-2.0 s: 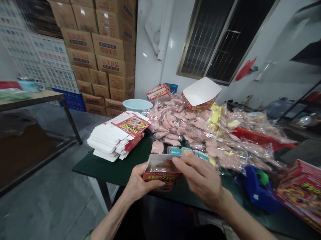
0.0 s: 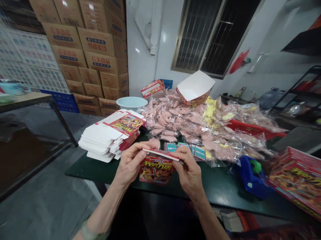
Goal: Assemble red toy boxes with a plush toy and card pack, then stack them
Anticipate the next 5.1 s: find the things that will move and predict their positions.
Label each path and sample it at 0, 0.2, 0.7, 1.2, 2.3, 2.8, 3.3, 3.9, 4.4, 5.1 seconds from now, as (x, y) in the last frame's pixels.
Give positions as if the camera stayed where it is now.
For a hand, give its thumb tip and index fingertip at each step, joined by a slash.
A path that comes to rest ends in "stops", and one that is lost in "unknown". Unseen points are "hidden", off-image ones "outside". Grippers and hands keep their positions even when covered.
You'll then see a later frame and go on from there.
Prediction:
red printed toy box: (157, 169) (157, 169) (156, 171) (154, 171) (162, 161) (163, 161) (163, 161) (167, 162) (166, 162) (170, 158)
left hand: (147, 153)/(149, 152) (144, 156)/(149, 155) (148, 155)/(151, 153) (146, 157)/(149, 157) (164, 160)/(155, 146) unknown
right hand: (175, 162)/(171, 155) (174, 165)/(171, 157) (173, 160)/(170, 159) (172, 168)/(169, 162) (276, 171)/(276, 178) (270, 169)/(269, 170) (264, 184)/(263, 184) (188, 173)/(186, 183) (174, 159)/(174, 173) (169, 162)/(168, 174)

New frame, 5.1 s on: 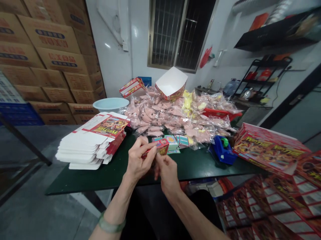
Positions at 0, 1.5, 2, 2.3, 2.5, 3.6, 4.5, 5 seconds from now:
red printed toy box: (157, 149) outside (294, 148) (272, 150) stops
red printed toy box: (105, 126) (105, 126) (105, 126) (105, 126) (105, 126) (121, 142) (156, 154) (156, 155)
right hand: (157, 153)/(158, 164) (311, 146)/(312, 142) (294, 150)/(296, 143) (280, 145)/(291, 140) (244, 139)/(249, 132) (115, 117)/(126, 121) (171, 139)/(179, 129) (174, 142)/(169, 137)

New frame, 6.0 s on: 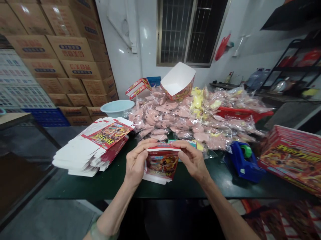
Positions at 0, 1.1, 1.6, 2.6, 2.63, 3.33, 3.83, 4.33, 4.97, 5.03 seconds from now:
red printed toy box: (161, 164) (164, 167) (162, 164) (159, 162) (159, 162) (158, 162) (158, 166) (157, 164) (156, 170) (156, 169)
left hand: (147, 149)/(156, 147) (151, 164)/(161, 154) (155, 162)/(157, 150) (153, 160)/(150, 151) (154, 160)/(150, 151) (154, 158)/(150, 149) (150, 159)/(148, 153) (150, 165)/(147, 156) (152, 172)/(160, 161) (152, 171)/(160, 159)
right hand: (178, 151)/(173, 147) (180, 158)/(171, 154) (170, 156)/(169, 148) unknown

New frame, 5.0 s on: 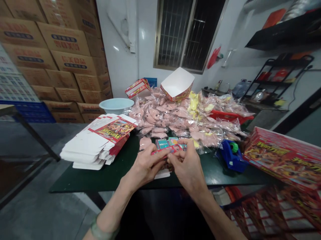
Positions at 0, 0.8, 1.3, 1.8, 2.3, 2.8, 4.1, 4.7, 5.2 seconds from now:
left hand: (163, 160)/(170, 149) (165, 153)/(166, 146) (166, 156)/(162, 144) (163, 159)/(159, 151) (163, 160)/(160, 152) (164, 160)/(160, 152) (163, 160)/(159, 152) (164, 161)/(159, 153) (164, 164)/(160, 156)
right hand: (170, 153)/(176, 144) (167, 166)/(173, 169) (174, 147)/(166, 144) (166, 153)/(160, 155) (168, 156)/(166, 158) (166, 155)/(163, 161) (166, 156)/(161, 148) (164, 153)/(160, 148) (166, 152)/(163, 152)

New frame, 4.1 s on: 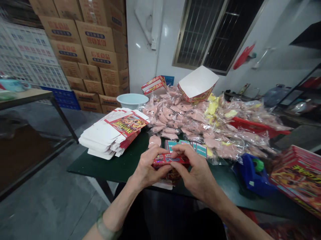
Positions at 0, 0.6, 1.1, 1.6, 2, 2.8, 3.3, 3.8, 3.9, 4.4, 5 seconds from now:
left hand: (172, 164)/(170, 155) (174, 166)/(169, 156) (173, 169)/(170, 159) (173, 168)/(170, 157) (174, 169)/(169, 158) (174, 170)/(169, 158) (173, 170)/(169, 159) (174, 172)/(169, 159) (174, 171)/(169, 159) (174, 171)/(169, 159) (174, 168)/(169, 155)
right hand: (176, 161)/(172, 151) (175, 157)/(171, 151) (177, 157)/(174, 156) (176, 163)/(165, 157) (174, 156)/(166, 153) (176, 155)/(169, 154) (175, 159)/(175, 166) (175, 161)/(176, 169) (176, 160)/(178, 168) (171, 163)/(174, 165) (176, 158)/(180, 167)

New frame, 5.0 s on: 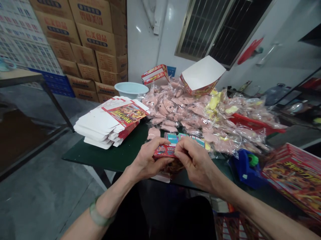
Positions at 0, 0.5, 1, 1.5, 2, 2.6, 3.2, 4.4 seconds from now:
red printed toy box: (168, 158) (169, 161) (169, 161) (172, 162) (176, 165) (168, 156) (172, 163) (142, 148)
left hand: (175, 160)/(171, 146) (175, 160)/(173, 149) (175, 163)/(169, 146) (174, 161)/(171, 146) (172, 162)/(171, 148) (157, 156)/(155, 143) (176, 177)/(170, 164) (146, 151)/(139, 141)
right hand: (178, 150)/(182, 159) (183, 155)/(181, 164) (180, 152)/(182, 160) (180, 151)/(182, 160) (179, 146)/(180, 140) (203, 147)/(201, 156) (188, 156)/(184, 152) (209, 149)/(213, 152)

